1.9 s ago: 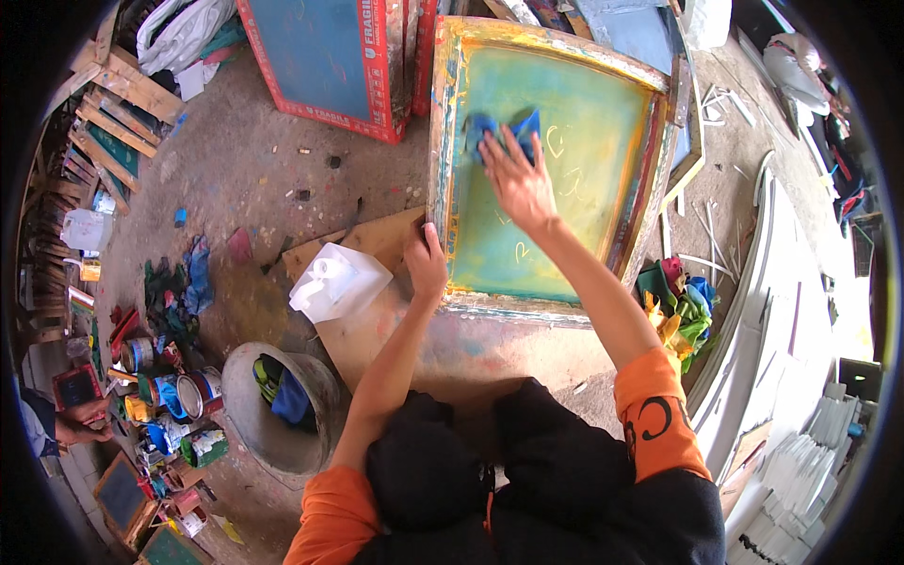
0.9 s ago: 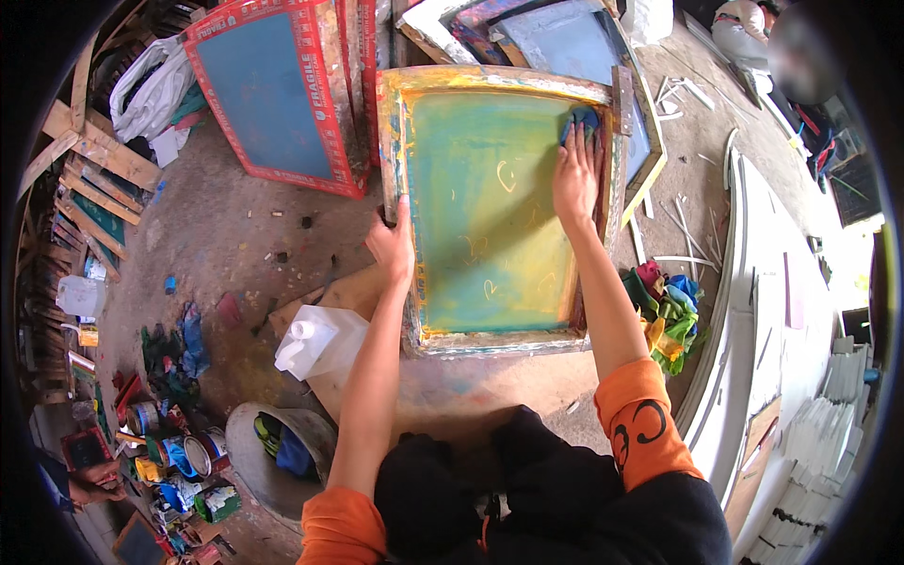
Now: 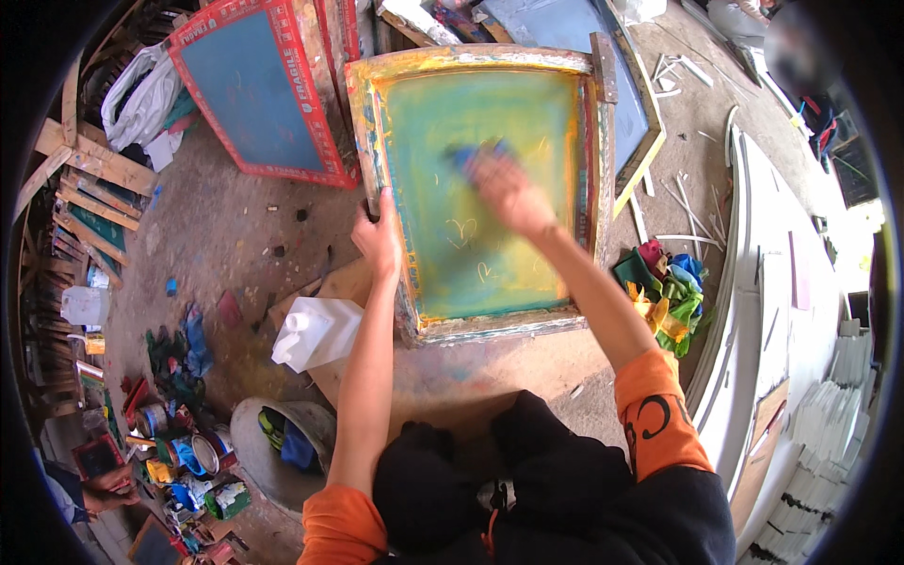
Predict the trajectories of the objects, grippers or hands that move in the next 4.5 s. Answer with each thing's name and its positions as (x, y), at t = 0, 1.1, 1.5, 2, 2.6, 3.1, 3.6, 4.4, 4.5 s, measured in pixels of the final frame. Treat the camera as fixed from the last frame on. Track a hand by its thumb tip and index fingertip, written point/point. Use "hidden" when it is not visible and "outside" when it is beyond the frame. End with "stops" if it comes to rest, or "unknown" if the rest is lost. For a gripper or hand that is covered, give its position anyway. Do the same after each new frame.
stained dark blue rag: (479, 157) (536, 178) (546, 235) (568, 193) (568, 182) (562, 129) (575, 213) (359, 305) (360, 311)
left hand: (385, 191)/(380, 198) (394, 192)/(383, 200) (393, 192)/(379, 199) (392, 193)/(380, 200) (393, 191)/(382, 200) (396, 193)/(378, 199) (478, 226)/(439, 183) (366, 320)/(356, 292) (360, 315)/(351, 294)
right hand: (486, 185)/(471, 163) (524, 203)/(527, 174) (523, 265)/(539, 233) (543, 223)/(563, 195) (540, 210)/(561, 183) (541, 152)/(556, 128) (590, 208)/(580, 188) (353, 263)/(342, 273) (361, 265)/(350, 273)

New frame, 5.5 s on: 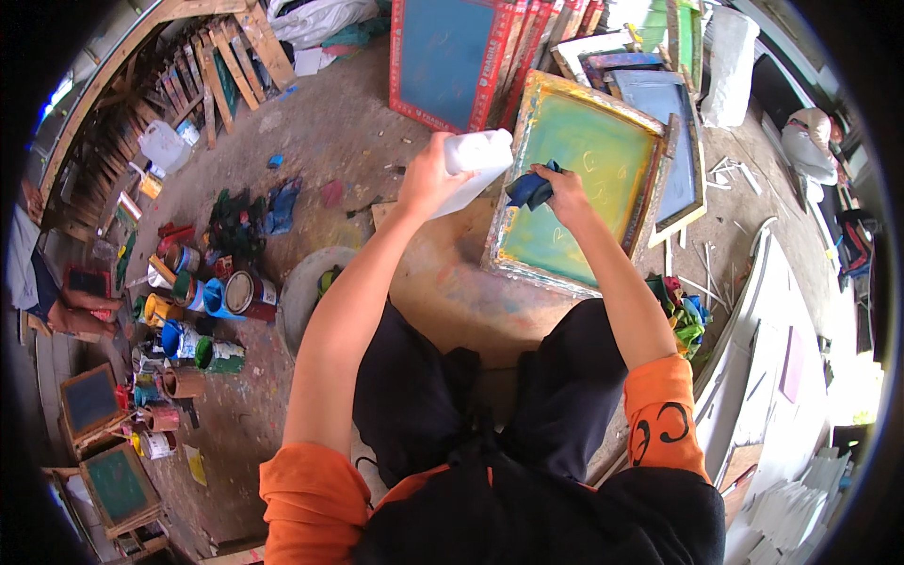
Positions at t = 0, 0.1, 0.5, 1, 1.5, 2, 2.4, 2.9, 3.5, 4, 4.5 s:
stained dark blue rag: (531, 188) (534, 183) (551, 188) (556, 189) (545, 191) (509, 188) (511, 194) (620, 210) (631, 186) (632, 170) (633, 172)
white plastic jug: (468, 169) (473, 163) (456, 166) (457, 149) (450, 169) (455, 208) (447, 233) (439, 229) stops
left hand: (474, 175)/(449, 144) (485, 177)/(471, 144) (497, 169)/(504, 148) (504, 158)/(518, 148) (497, 171)/(503, 148) (444, 209)/(437, 175) (459, 222)/(448, 178) (576, 196)/(563, 168) (518, 171)/(496, 150) stops
right hand: (535, 165)/(533, 165) (544, 164)/(541, 162) (561, 173)/(557, 168) (567, 171)/(562, 169) (559, 173)/(551, 168) (520, 172)/(516, 171) (518, 174)/(514, 172) (632, 193)/(626, 190) (633, 188)/(639, 183) (622, 193)/(636, 173) (619, 187)/(633, 178)

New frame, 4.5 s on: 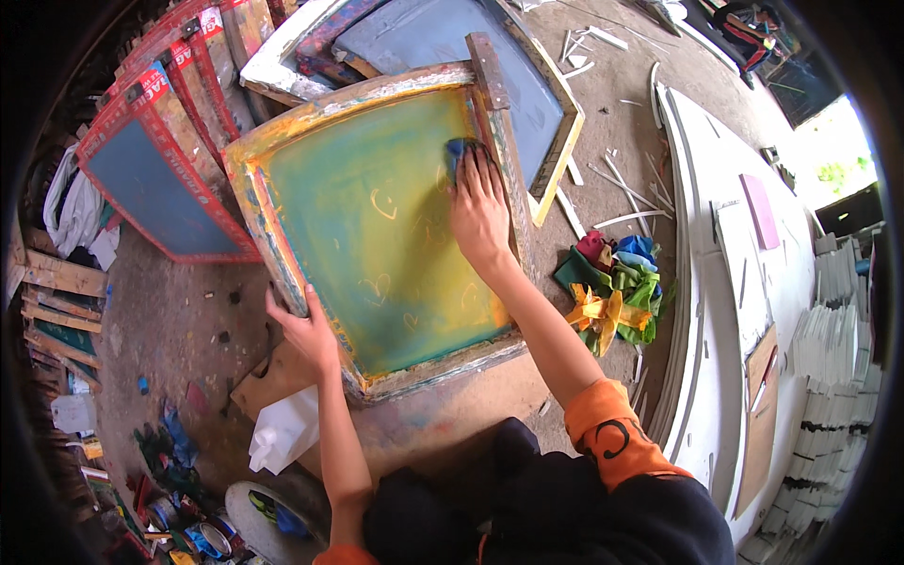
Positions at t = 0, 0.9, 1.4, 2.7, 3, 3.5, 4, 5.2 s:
stained dark blue rag: (462, 155) (461, 123) (459, 117) (464, 151) (454, 109) (456, 109) (449, 108) (454, 166)
right hand: (454, 193)/(467, 164) (438, 167)/(457, 138) (433, 162)/(458, 127) (438, 202)/(465, 153) (417, 153)/(446, 104) (427, 138)/(461, 93) (425, 129)/(472, 89) (456, 208)/(470, 173)

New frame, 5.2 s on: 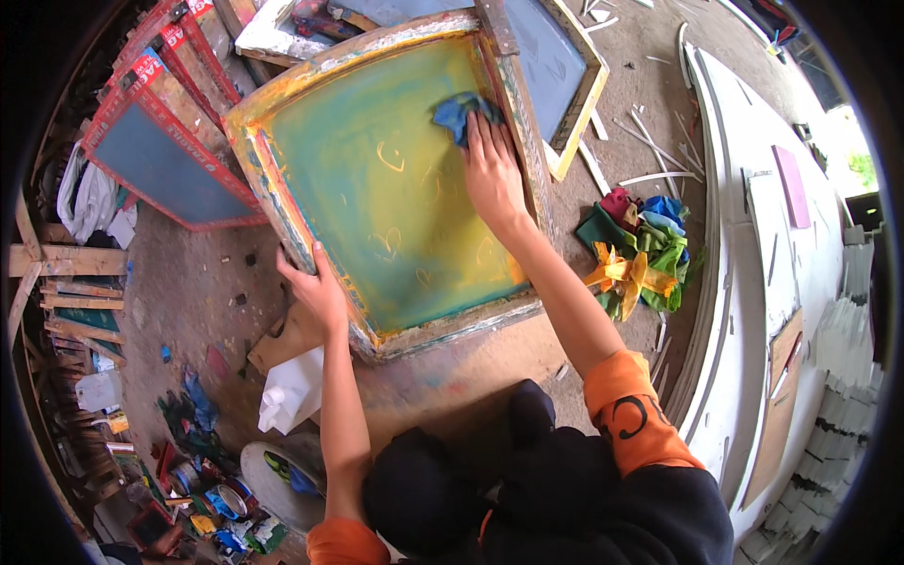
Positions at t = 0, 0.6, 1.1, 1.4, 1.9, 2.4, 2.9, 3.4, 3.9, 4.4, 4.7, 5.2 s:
stained dark blue rag: (465, 116) (472, 136) (507, 258) (502, 219) (497, 265) (493, 261) (478, 259) (451, 284) (397, 321) (665, 310) (648, 281) hidden
left hand: (316, 244)/(282, 244) (316, 242)/(282, 243) (336, 276)/(304, 270) (336, 277)/(304, 271) (338, 274)/(306, 270) (338, 274)/(307, 270) (341, 276)/(311, 271) (351, 313)/(346, 304) (397, 343)/(352, 318) (667, 302)/(655, 273) (639, 281)/(637, 247) (430, 402)/(420, 377)
right hand: (469, 159)/(481, 122) (477, 171)/(480, 135) (498, 282)/(508, 255) (495, 252)/(506, 229) (500, 282)/(496, 273) (498, 274)/(495, 269) (484, 275)/(480, 269) (460, 296)/(455, 293) (415, 304)/(409, 295) (690, 310)/(689, 294) (666, 287)/(663, 281) (449, 323)/(448, 323)

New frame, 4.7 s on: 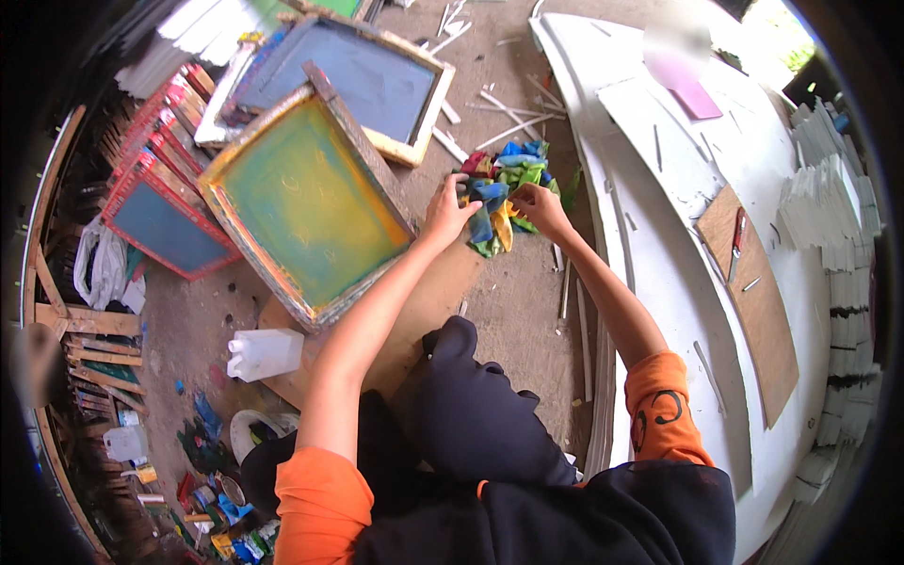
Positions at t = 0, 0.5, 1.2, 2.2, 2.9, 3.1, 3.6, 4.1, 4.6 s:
bright blue cloth: (277, 445) (277, 445) (277, 445) (210, 495) (216, 503) (217, 503) (218, 487) (230, 489) (202, 470)
left hand: (478, 203)/(463, 179) (308, 303)/(304, 291) (268, 457)/(261, 454) (197, 472)/(205, 473) (201, 485)/(210, 477) (199, 485)/(206, 476) (210, 469)/(207, 469) (209, 471)/(208, 465) (251, 466)/(244, 467)
right hand: (512, 201)/(513, 200) (319, 256)/(326, 262) (260, 431)/(262, 430) (212, 478)/(201, 465) (210, 483)/(206, 476) (204, 479)/(199, 476) (206, 463)/(197, 455) (205, 461)/(195, 446) (180, 431)/(174, 429)

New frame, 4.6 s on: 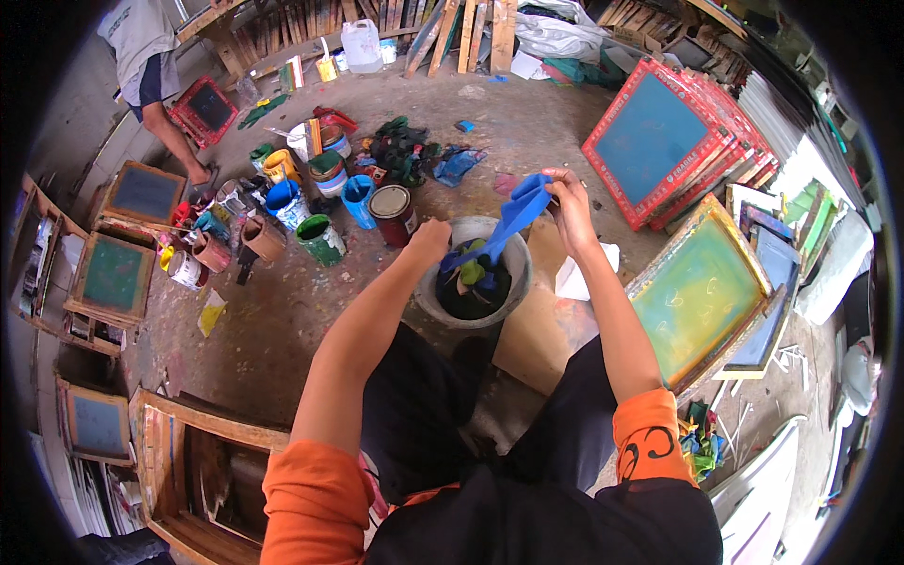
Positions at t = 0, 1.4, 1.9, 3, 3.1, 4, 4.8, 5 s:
white plastic jug: (585, 271) (585, 271) (590, 271) (691, 252) (694, 249) (707, 238) (704, 255) (695, 248)
bright blue cloth: (517, 213) (672, 287) (662, 271) (706, 328) (705, 327) (708, 330) stops
left hand: (454, 243)/(447, 231) (613, 268)/(617, 218) (588, 281)/(583, 249) (705, 280)/(722, 281) (707, 279)/(722, 281) (721, 275)/(734, 277) (714, 280)/(733, 283) (710, 278)/(729, 281)
right hand: (550, 185)/(545, 173) (677, 281)/(673, 281) (677, 267)/(671, 267) (721, 322)/(717, 310) (721, 322)/(717, 310) (720, 326)/(720, 314) stops

